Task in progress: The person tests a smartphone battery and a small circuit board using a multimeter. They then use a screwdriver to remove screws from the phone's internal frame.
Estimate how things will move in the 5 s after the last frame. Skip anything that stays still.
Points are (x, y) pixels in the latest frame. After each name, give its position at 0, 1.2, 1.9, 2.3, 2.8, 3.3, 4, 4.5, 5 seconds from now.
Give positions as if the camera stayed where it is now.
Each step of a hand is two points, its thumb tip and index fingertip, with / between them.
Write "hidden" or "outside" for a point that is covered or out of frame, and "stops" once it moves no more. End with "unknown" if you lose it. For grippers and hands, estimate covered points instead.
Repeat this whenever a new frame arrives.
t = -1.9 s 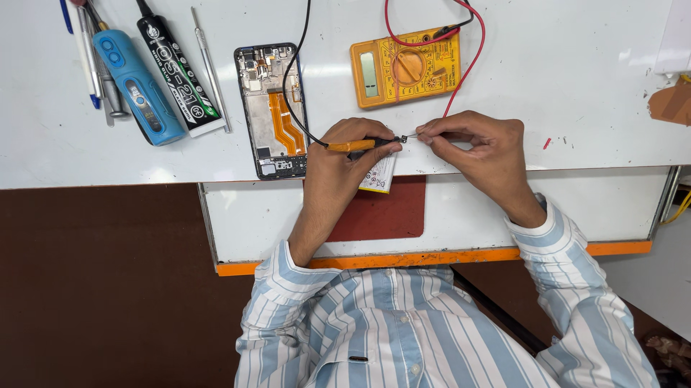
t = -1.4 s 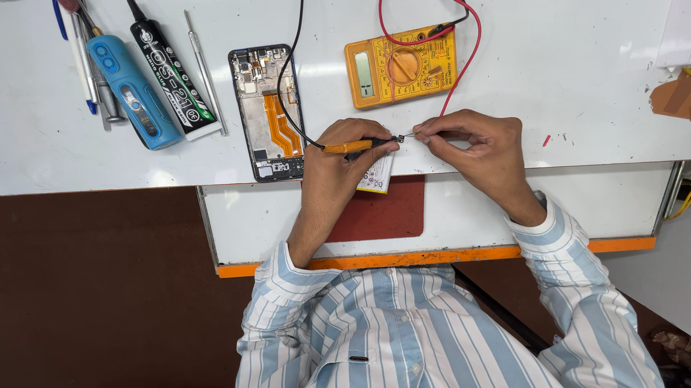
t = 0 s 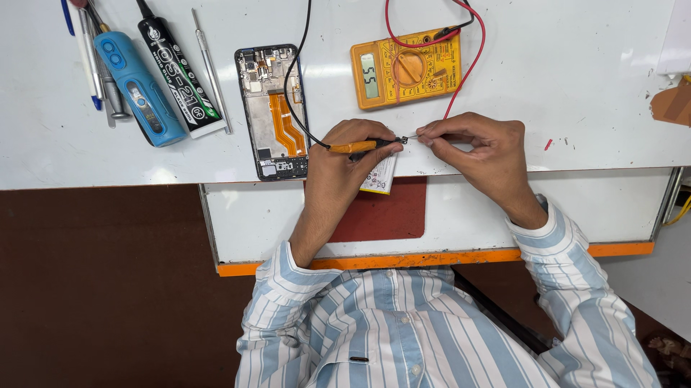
orange-handled probe with black lead: (360, 145) (356, 137) (354, 127) (354, 126) (351, 128) (352, 127) (359, 131) (342, 132) (344, 135)
metal probe with red lead: (423, 135) (442, 108) (409, 41) (414, 49) (424, 42) (406, 41) (442, 104) (414, 121) (414, 124)
left hand: (399, 153)/(388, 139) (397, 141)/(382, 131) (391, 132)/(379, 128) (391, 132)/(377, 126) (388, 131)/(376, 128) (389, 131)/(375, 128) (385, 129)/(371, 121) (385, 140)/(374, 128) (387, 141)/(375, 130)
right hand: (433, 138)/(429, 129) (441, 116)/(434, 106) (456, 54)/(410, 50) (445, 67)/(421, 58) (428, 53)/(427, 34) (409, 83)/(414, 60) (446, 103)/(439, 86) (425, 126)/(421, 110) (424, 130)/(420, 113)

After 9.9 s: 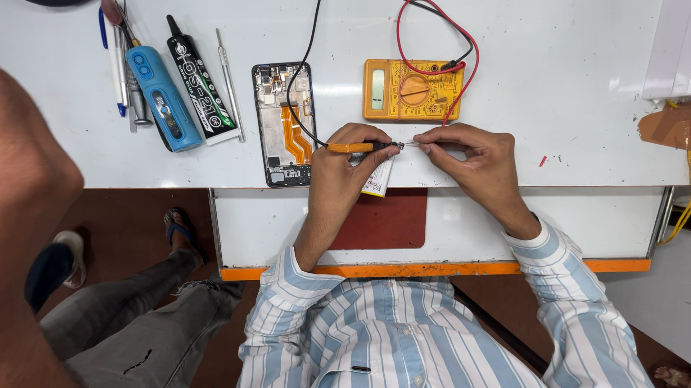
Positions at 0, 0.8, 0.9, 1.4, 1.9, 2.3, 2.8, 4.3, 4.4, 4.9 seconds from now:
yellow digital multimeter: (412, 91) (412, 91) (412, 91) (412, 91) (412, 91) (404, 90) (361, 163) stops
orange-handled probe with black lead: (357, 148) (355, 149) (354, 149) (348, 90) (284, 147) stops
metal probe with red lead: (419, 143) (418, 142) (419, 143) (492, 100) (464, 111) stops
white phone battery with yellow edge: (377, 177) (375, 177) (375, 178) (365, 176) (341, 191) (323, 174) (325, 181) stops
opened smartphone frame with orange flex cables: (285, 125) (285, 125) (285, 125) (285, 125) (285, 125) (292, 147) (323, 159) (367, 146) (356, 134) (345, 132)
small black speaker module: (289, 176) (289, 176) (289, 176) (289, 176) (289, 176) (289, 176) hidden (376, 217) (378, 219) (546, 99)
left hand: (395, 154)/(385, 146) (396, 154)/(385, 144) (397, 153)/(385, 143) (386, 81)/(368, 113) (313, 206)/(283, 167) (294, 220)/(288, 199) (329, 243)/(329, 231) (310, 176)/(383, 130) (300, 158)/(377, 121) (285, 149)/(363, 118)
right hand: (427, 149)/(423, 136) (426, 149)/(421, 137) (428, 147)/(423, 134) (494, 106)/(498, 86) (362, 210)/(347, 185) (357, 167)/(349, 131) (342, 207)/(333, 183) (391, 216)/(392, 203) (397, 212)/(395, 204) (562, 136)/(563, 126)

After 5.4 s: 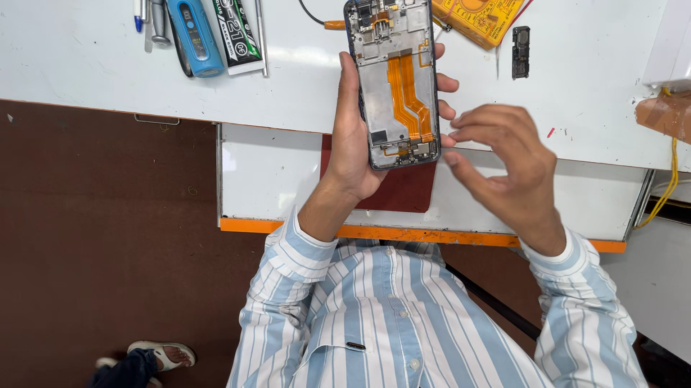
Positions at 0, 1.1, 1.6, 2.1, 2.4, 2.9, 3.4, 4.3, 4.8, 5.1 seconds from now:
opened smartphone frame with orange flex cables: (394, 82) (408, 82) (435, 84) (443, 94) (427, 97) (349, 130) (359, 84) (402, 65) (395, 64) (386, 63)
slim silver craft knife: (261, 36) (261, 36) (261, 36) (261, 36) (261, 36) (257, 22) (346, 60) (524, 137) (466, 201) (444, 203)
left hand: (342, 63)/(435, 54) (346, 66)/(450, 70) (396, 89)/(459, 82) (418, 92)/(454, 115) (395, 94)/(431, 102) (308, 119)/(369, 106) (304, 70)/(386, 58) (350, 59)/(434, 43) (347, 55)/(429, 47) (338, 54)/(417, 35)
right hand: (448, 152)/(459, 135) (443, 155)/(459, 126) (421, 174)/(423, 156) (422, 181)/(427, 165) (416, 165)/(420, 155) (266, 2)/outside unknown

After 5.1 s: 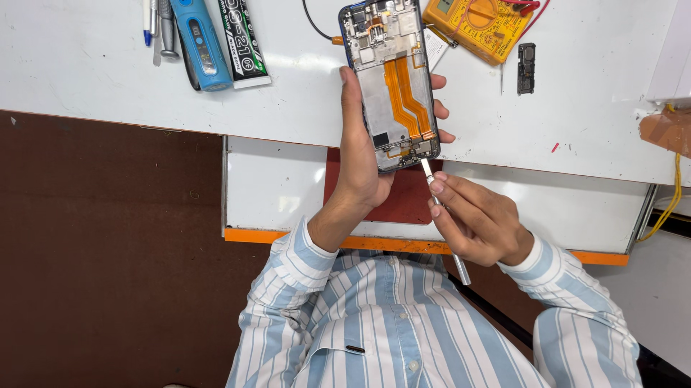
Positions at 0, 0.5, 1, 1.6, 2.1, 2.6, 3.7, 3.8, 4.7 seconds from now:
opened smartphone frame with orange flex cables: (390, 84) (389, 83) (397, 90) (399, 97) (392, 83) (407, 86) (402, 95) (399, 93) (392, 92)
slim silver craft knife: (447, 222) (452, 216) (497, 205) (455, 201) (509, 195) (492, 213) (461, 223) (458, 220) (459, 215)
left hand: (343, 79)/(421, 59) (343, 78)/(417, 57) (354, 86)/(429, 72) (354, 85)/(424, 69) (348, 83)/(427, 63) (363, 80)/(439, 69) (354, 82)/(424, 62) (353, 85)/(419, 62) (347, 83)/(413, 63)
right hand: (431, 195)/(438, 206) (441, 192)/(441, 198) (452, 173)/(463, 172) (447, 178)/(436, 173) (465, 177)/(475, 175) (451, 187)/(459, 184) (440, 197)/(440, 195) (440, 195)/(438, 194) (442, 190)/(438, 185)

